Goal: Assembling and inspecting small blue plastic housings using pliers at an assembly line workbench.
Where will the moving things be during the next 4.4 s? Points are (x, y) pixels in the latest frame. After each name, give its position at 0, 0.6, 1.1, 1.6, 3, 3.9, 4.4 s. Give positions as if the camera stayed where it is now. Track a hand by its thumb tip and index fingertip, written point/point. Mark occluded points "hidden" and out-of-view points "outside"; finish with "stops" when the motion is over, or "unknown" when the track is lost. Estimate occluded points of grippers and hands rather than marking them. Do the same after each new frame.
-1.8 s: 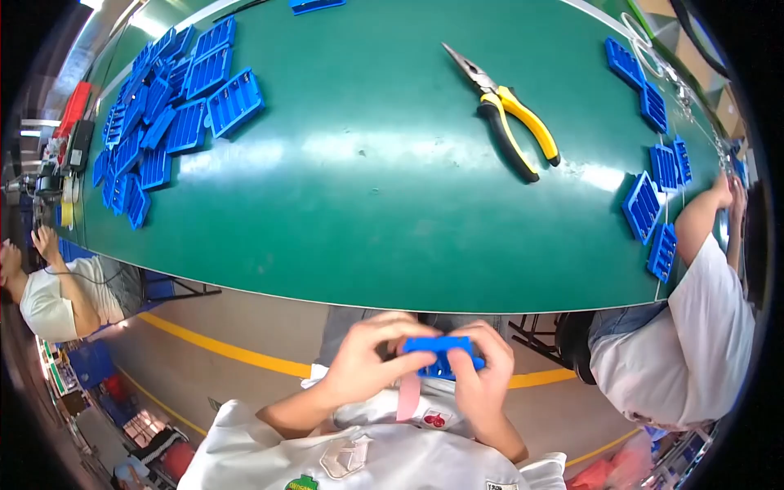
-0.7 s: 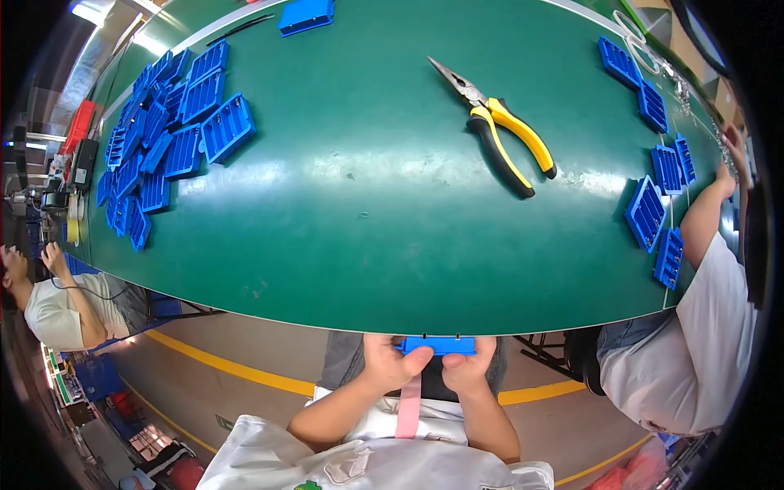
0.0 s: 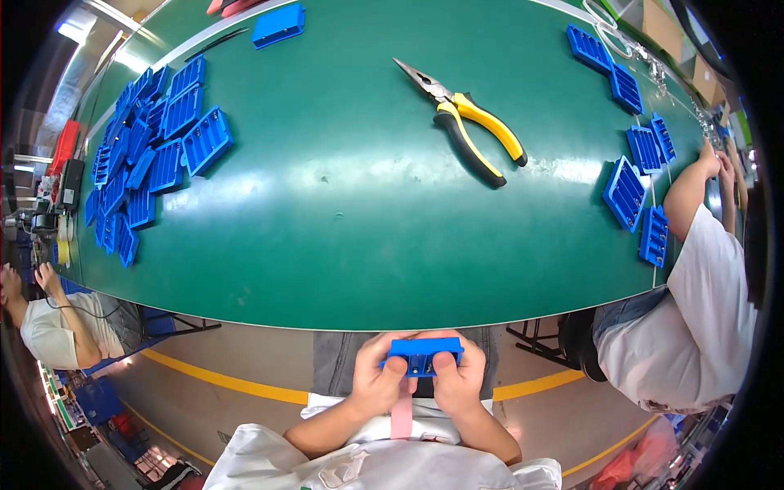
yellow and black needle-nose pliers: (456, 113) (456, 113) (456, 113) (456, 113) (392, 50) (392, 143) (388, 145)
blue plastic housing: (424, 355) (426, 351) (428, 370) (357, 366) hidden hidden hidden
blue plastic housing: (625, 194) (625, 194) (625, 194) (625, 194) (629, 190) (253, 80) (265, 85)
left hand: (395, 365)/(419, 330) (411, 348)/(425, 333) (409, 344)/(431, 367) (357, 366)/(365, 350) (585, 188)/(612, 175) (292, 81)/(282, 54) (300, 85)/(290, 58)
right hand: (442, 359)/(415, 343) (440, 352)/(427, 338) (448, 347)/(433, 356) (485, 351)/(476, 347) (394, 76)/(409, 68) (387, 165)/(378, 168) (380, 169)/(375, 165)

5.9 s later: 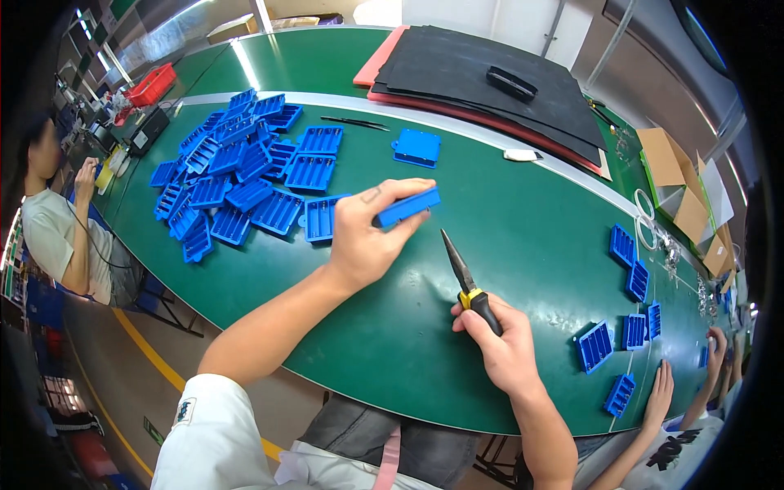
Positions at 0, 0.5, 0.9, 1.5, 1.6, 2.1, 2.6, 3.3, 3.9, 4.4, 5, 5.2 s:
yellow and black needle-nose pliers: (473, 299) (457, 308) (456, 310) (496, 289) (498, 285) (482, 295) (475, 298) (476, 298) (484, 303) (468, 303) (464, 309) (463, 310)
blue plastic housing: (408, 207) (422, 229) (424, 228) (423, 212) (426, 211) (400, 211) (421, 220) (419, 223) (419, 232) (425, 225) (425, 228) (428, 231)
left hand: (424, 215)/(427, 188) (438, 235)/(447, 205) (437, 233)/(445, 205) (409, 219)/(433, 180) (402, 220)/(440, 190) (422, 217)/(412, 192) (434, 233)/(454, 198) (429, 230)/(449, 201) (413, 228)/(445, 211) (430, 234)/(447, 203) stops
right hand: (465, 312)/(459, 323) (451, 327)/(446, 324) (448, 328)/(448, 339) (486, 305)/(472, 309) (489, 299)/(473, 306) (470, 312)/(461, 316) (464, 316)/(455, 315) (466, 314)/(458, 319) (479, 315)/(469, 332) (460, 320)/(450, 316) (457, 325)/(461, 343) (456, 327)/(456, 344)

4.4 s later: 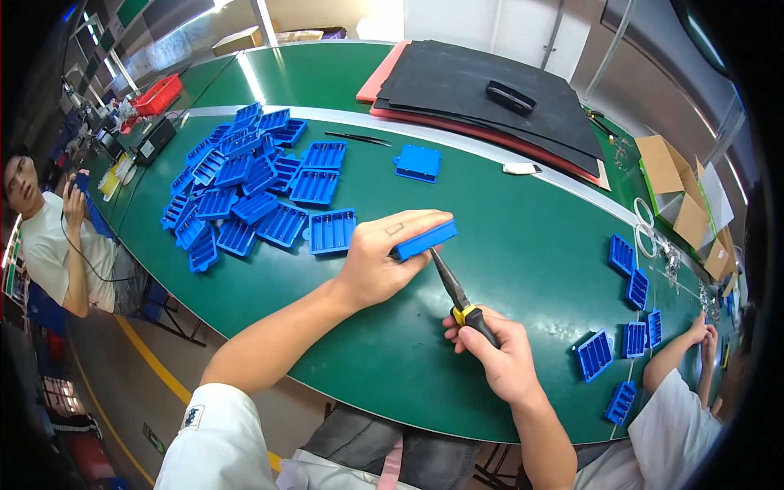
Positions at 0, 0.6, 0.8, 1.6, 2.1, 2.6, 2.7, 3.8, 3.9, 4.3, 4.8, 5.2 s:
yellow and black needle-nose pliers: (467, 315) (464, 321) (463, 322) (453, 329) (454, 328) (455, 331) (456, 329) (518, 284) stops
blue plastic housing: (425, 240) (426, 243) (429, 246) (429, 245) (431, 244) (432, 245) (431, 244) (427, 365) (424, 423) (426, 430) (419, 420) (413, 416)
left hand: (430, 249)/(446, 219) (429, 253)/(449, 224) (426, 248)/(449, 223) (440, 252)/(448, 220) (435, 249)/(448, 220) (432, 252)/(450, 223) (429, 251)/(449, 223) (437, 379)/(421, 357) (413, 437)/(405, 423) (384, 438)/(385, 408) (407, 422)/(408, 415) (400, 421)/(398, 412)
right hand: (460, 332)/(450, 328) (457, 337)/(460, 355) (456, 339)/(455, 355) (448, 347)/(437, 338) (448, 345)/(441, 347) (448, 348)/(446, 362) (449, 347)/(447, 363) (476, 331)/(448, 337) (451, 377)/(414, 401) (441, 440)/(450, 420) (429, 432)/(441, 424) (424, 412)/(414, 412)

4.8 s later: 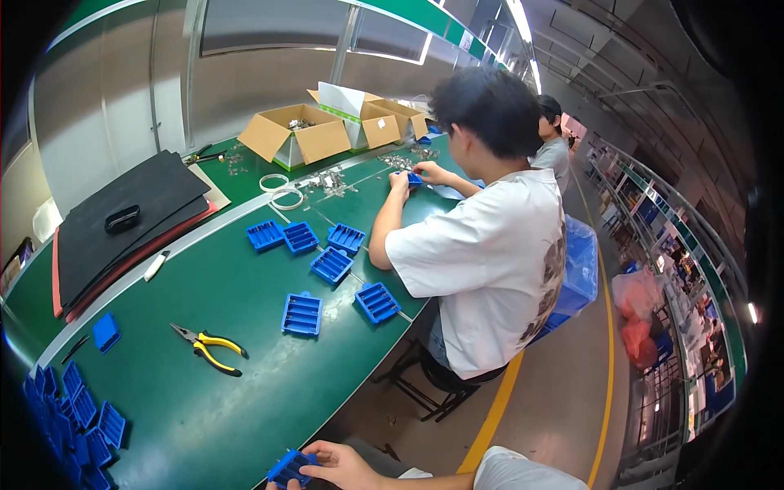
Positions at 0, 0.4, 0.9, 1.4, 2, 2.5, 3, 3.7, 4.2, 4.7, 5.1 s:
blue plastic housing: (292, 469) (291, 471) (295, 470) (292, 469) (297, 483) (316, 482) (321, 479) outside outside (288, 475) (306, 469)
left hand: (292, 479)/(289, 474) (291, 482)/(287, 479) (276, 473)/(283, 471) (270, 474)/(278, 475) (283, 486)/(281, 478) outside/(306, 476) (305, 488)/(306, 474) outside outside (305, 473)/(286, 466) (317, 469)/(296, 468)
right hand: (304, 469)/(302, 457) (287, 463)/(289, 469) (287, 468)/(292, 473) (284, 471)/(285, 473) (292, 475)/(284, 473) (315, 474)/(307, 479) (327, 475)/(326, 477) (324, 480)/(326, 489) (310, 488)/(309, 474) (304, 478)/(286, 460) (298, 473)/(291, 450)

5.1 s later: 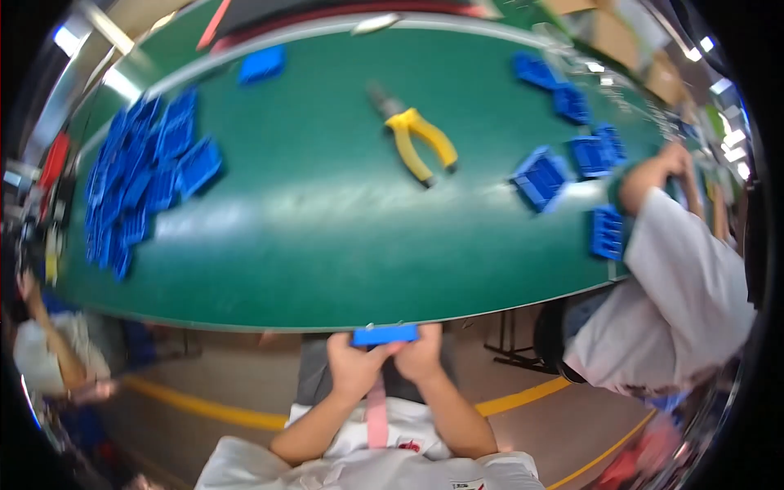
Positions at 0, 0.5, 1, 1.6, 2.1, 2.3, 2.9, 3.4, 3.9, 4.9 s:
yellow and black needle-nose pliers: (404, 125) (404, 125) (404, 125) (404, 125) (404, 125) (404, 125) (404, 125) (404, 138) (467, 347) (385, 292)
blue plastic housing: (385, 334) (385, 348) (385, 360) (387, 355) (381, 354) (381, 363) (315, 375) (104, 213) hidden hidden
blue plastic housing: (540, 179) (540, 179) (540, 179) (540, 179) (540, 179) (540, 179) (540, 179) (540, 179) (540, 179) (285, 158)
left hand: (394, 341)/(373, 324) (383, 353)/(378, 332) (372, 372)/(383, 336) (370, 354)/(385, 341) (370, 348)/(381, 341) (368, 351)/(381, 363) (310, 357)/(319, 351) (88, 225)/(91, 224) (356, 203)/(340, 149) (305, 177)/(311, 134)
right hand: (377, 338)/(388, 306) (396, 360)/(386, 324) (397, 360)/(381, 348) (394, 349)/(385, 344) (395, 346)/(381, 343) (390, 347)/(382, 356) (413, 353)/(417, 342) (392, 162)/(413, 153) (460, 345)/(439, 337) (388, 325)/(391, 317)

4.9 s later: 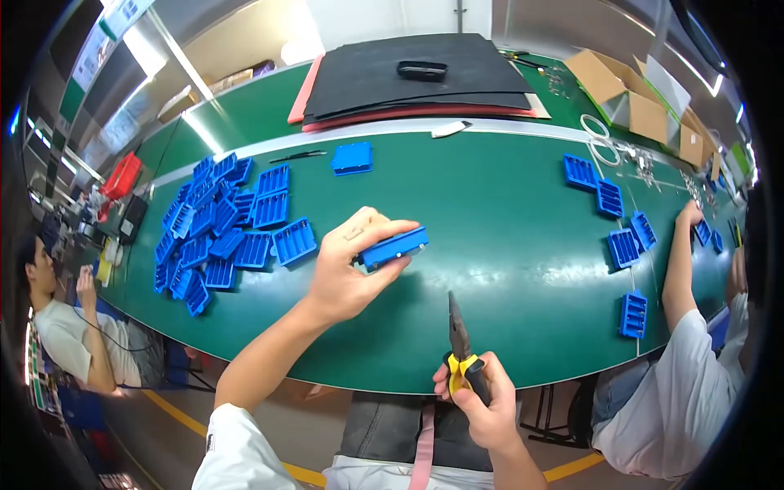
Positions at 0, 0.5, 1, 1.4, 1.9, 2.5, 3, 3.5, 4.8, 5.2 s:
yellow and black needle-nose pliers: (463, 364) (424, 322) (429, 318) (429, 320) (430, 321) (446, 335) (428, 337) (428, 335) (415, 350) (416, 348)
blue plastic housing: (393, 249) (384, 251) (390, 257) (388, 260) (389, 259) (417, 261) (403, 262) (408, 266) stops
left hand: (404, 264)/(416, 232) (391, 260)/(401, 230) (397, 267)/(409, 236) (397, 270)/(410, 239) (396, 267)/(407, 241) (401, 272)/(419, 255) (410, 272)/(415, 243) (408, 277)/(418, 248) (419, 278)/(423, 248) (417, 279)/(424, 250)
right hand: (454, 390)/(456, 384) (433, 360)/(423, 345) (432, 354)/(425, 346) (431, 355)/(425, 349) (438, 350)/(429, 353) (461, 361)/(448, 372) (442, 371)/(430, 361) (441, 366)/(431, 361) (431, 382)/(422, 379) (428, 379)/(420, 375)

